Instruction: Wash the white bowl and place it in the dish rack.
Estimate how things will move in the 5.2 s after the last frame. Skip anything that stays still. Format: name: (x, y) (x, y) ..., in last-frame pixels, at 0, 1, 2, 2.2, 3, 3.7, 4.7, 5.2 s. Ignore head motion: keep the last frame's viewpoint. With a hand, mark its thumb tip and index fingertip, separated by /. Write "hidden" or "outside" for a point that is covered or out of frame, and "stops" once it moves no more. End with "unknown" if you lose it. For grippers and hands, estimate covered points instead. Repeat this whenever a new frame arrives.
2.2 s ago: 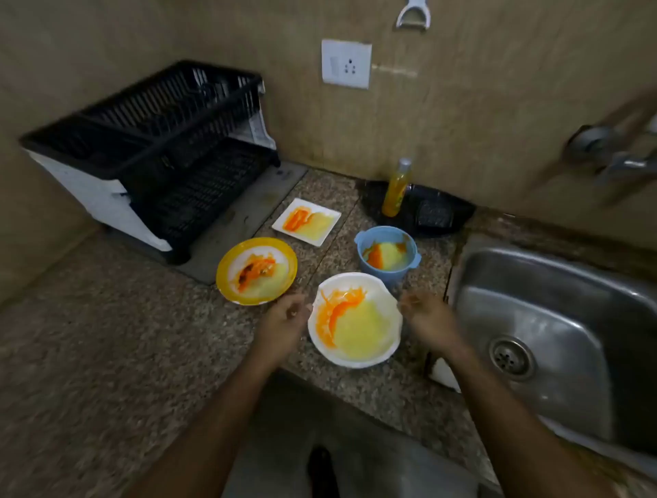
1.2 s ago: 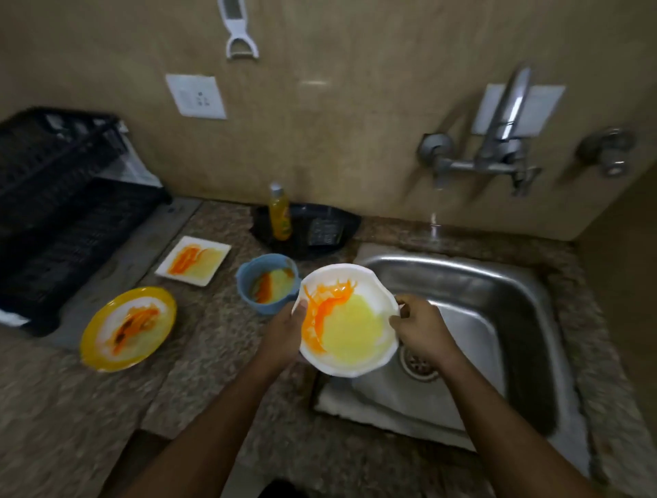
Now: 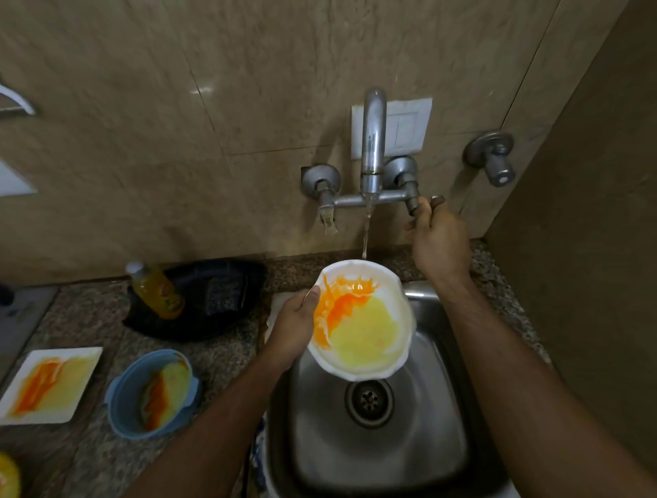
white scalloped bowl: (360, 319) (391, 307) (375, 330) (369, 328) (383, 300) (382, 333) (361, 305) (376, 298)
left hand: (315, 287)/(325, 310) (343, 277)/(357, 293) (346, 286)/(354, 303) (340, 283)/(351, 300) (351, 269)/(362, 262) (354, 281)/(360, 285) (350, 270)/(359, 263) (342, 270)/(351, 272)
right hand: (424, 197)/(417, 213) (342, 327)/(346, 289) (412, 308)/(402, 306) (407, 303)/(399, 306) (430, 296)/(424, 271) (419, 329)/(414, 328) (392, 304)/(390, 294) (407, 318)/(404, 309)

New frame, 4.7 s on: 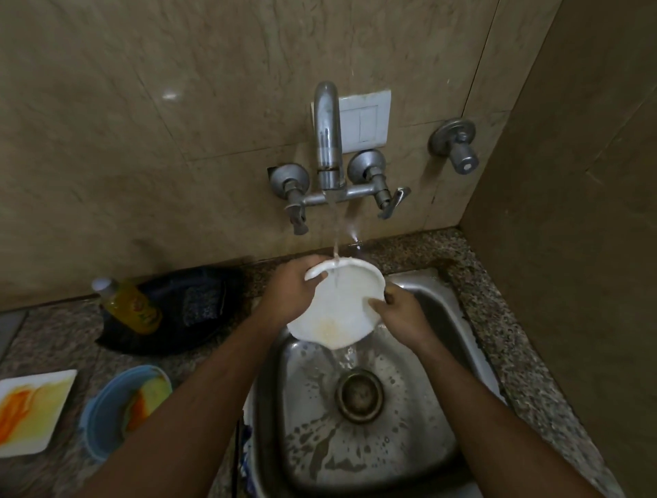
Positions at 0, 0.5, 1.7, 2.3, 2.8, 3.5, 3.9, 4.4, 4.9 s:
white scalloped bowl: (339, 303) (354, 294) (351, 313) (370, 304) (377, 287) (381, 282) (364, 278) (365, 283) (371, 272)
left hand: (325, 269)/(334, 260) (316, 270)/(327, 270) (311, 276)/(318, 278) (327, 268)/(339, 277) (338, 254)/(351, 263) (340, 245)/(352, 254) (335, 239)/(344, 247) (344, 232)/(351, 248) (335, 260)/(341, 260)
right hand: (370, 299)/(368, 289) (386, 312)/(383, 303) (384, 319)/(393, 278) (321, 328)/(325, 290) (317, 324)/(327, 281) (313, 308)/(334, 264) (328, 334)/(329, 288) (337, 353)/(324, 295) (329, 334)/(327, 288)

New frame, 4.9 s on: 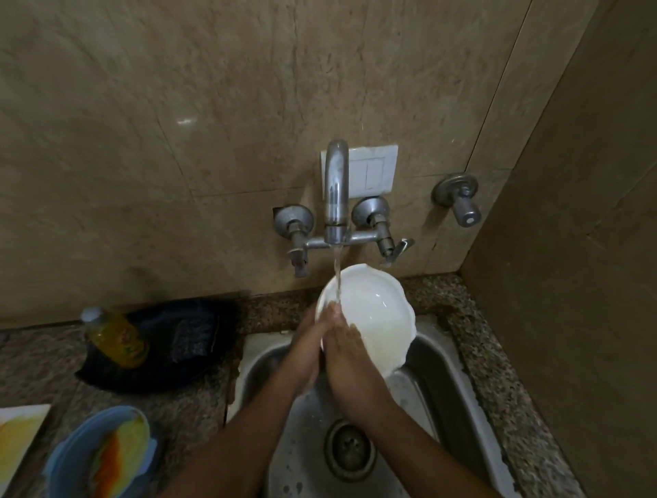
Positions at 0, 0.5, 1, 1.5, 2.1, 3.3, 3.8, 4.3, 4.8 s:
white scalloped bowl: (370, 317) (363, 323) (369, 326) (355, 325) (331, 354) (328, 328) (350, 325) (372, 315) (380, 314)
left hand: (335, 304)/(340, 303) (334, 286)/(341, 293) (337, 292)/(344, 305) (324, 292)/(333, 307) (324, 299)/(322, 319) (310, 289)/(312, 287) (324, 290)/(325, 292) (346, 283)/(345, 293) (352, 286)/(352, 296)
right hand: (323, 381)/(324, 331) (319, 394)/(320, 337) (323, 363)/(342, 313) (319, 361)/(334, 315) (332, 376)/(338, 332) (344, 387)/(345, 340) (345, 400)/(336, 350) (322, 391)/(324, 322) (347, 377)/(341, 325)

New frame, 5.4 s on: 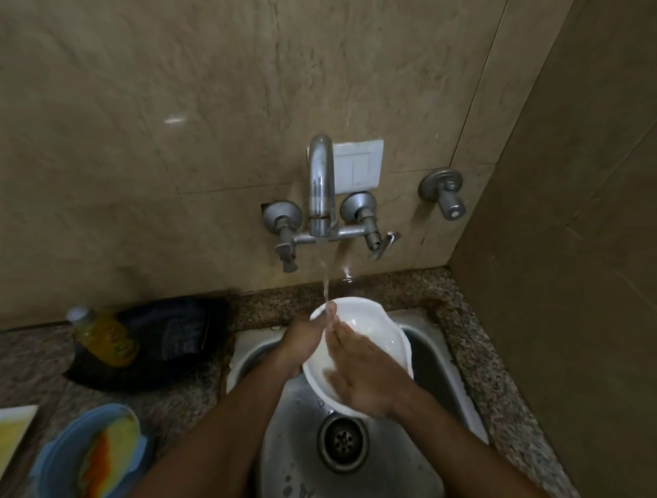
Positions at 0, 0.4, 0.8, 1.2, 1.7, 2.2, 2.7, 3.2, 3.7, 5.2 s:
white scalloped bowl: (361, 347) (341, 371) (308, 358) (320, 350) (361, 342) (342, 338) (334, 338) (321, 369) (307, 355) (298, 337)
left hand: (337, 298)/(339, 326) (320, 314)/(333, 334) (285, 310)/(292, 316) (277, 329)/(280, 335) (308, 334)/(321, 323) (298, 338)/(297, 323) (309, 319)/(320, 316) (298, 303)/(315, 320) (279, 298)/(293, 322) (248, 310)/(259, 320)
right hand: (331, 365)/(330, 324) (368, 347)/(362, 336) (346, 358)/(334, 336) (359, 357)/(350, 325) (397, 344)/(385, 333) (383, 348)/(375, 332) (369, 389)/(371, 330) (324, 316)/(315, 298) (323, 291)/(312, 302) (322, 303)/(322, 292)

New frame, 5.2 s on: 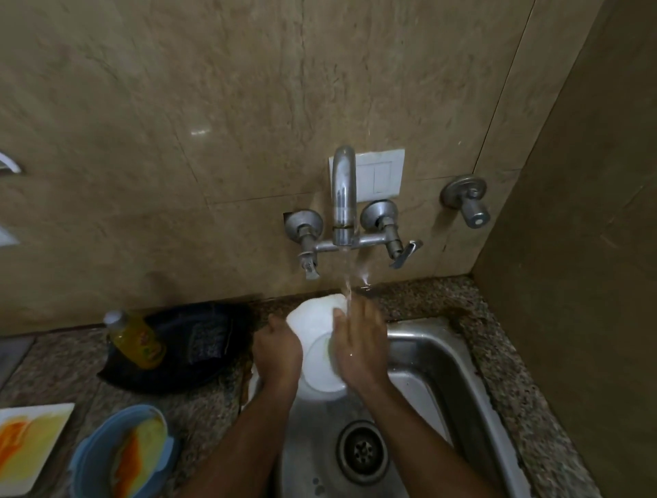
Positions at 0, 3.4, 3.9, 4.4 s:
white scalloped bowl: (319, 344) (341, 340) (337, 344) (349, 347)
right hand: (343, 310)/(343, 300) (335, 349)/(336, 306) (343, 359)/(345, 314) (392, 338)/(377, 336)

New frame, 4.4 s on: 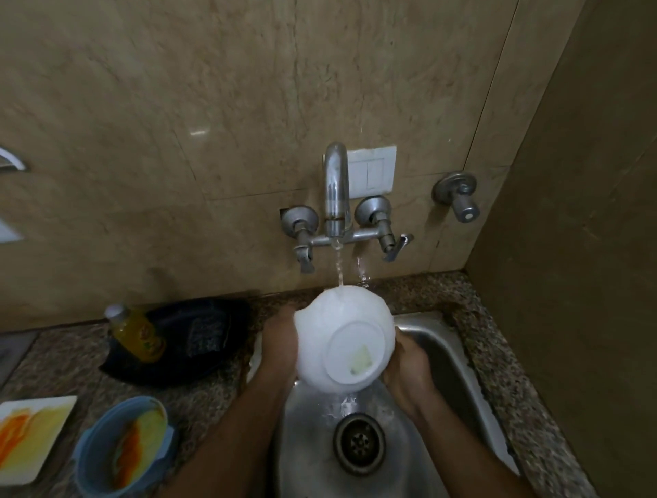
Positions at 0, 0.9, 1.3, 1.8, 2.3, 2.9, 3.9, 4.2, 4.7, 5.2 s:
white scalloped bowl: (344, 339) (349, 330) (357, 325) (346, 321) (326, 316) (355, 317) (348, 350) (332, 370) (327, 382) (322, 382)
left hand: (290, 305)/(305, 318) (308, 313)/(315, 313) (324, 302)/(336, 296) (314, 304)/(322, 300) (280, 324)/(289, 321) (312, 292)/(335, 304) (302, 333)/(306, 316) (285, 357)/(299, 337) (279, 373)/(300, 341) (268, 382)/(276, 357)
right hand: (385, 330)/(371, 328) (388, 326)/(375, 320) (388, 324)/(375, 319) (375, 317)/(365, 316) (362, 308)/(351, 304) (401, 315)/(386, 308) (386, 251)/(390, 247) (385, 247)/(387, 256) (361, 367)/(354, 350) (368, 383)/(359, 359)

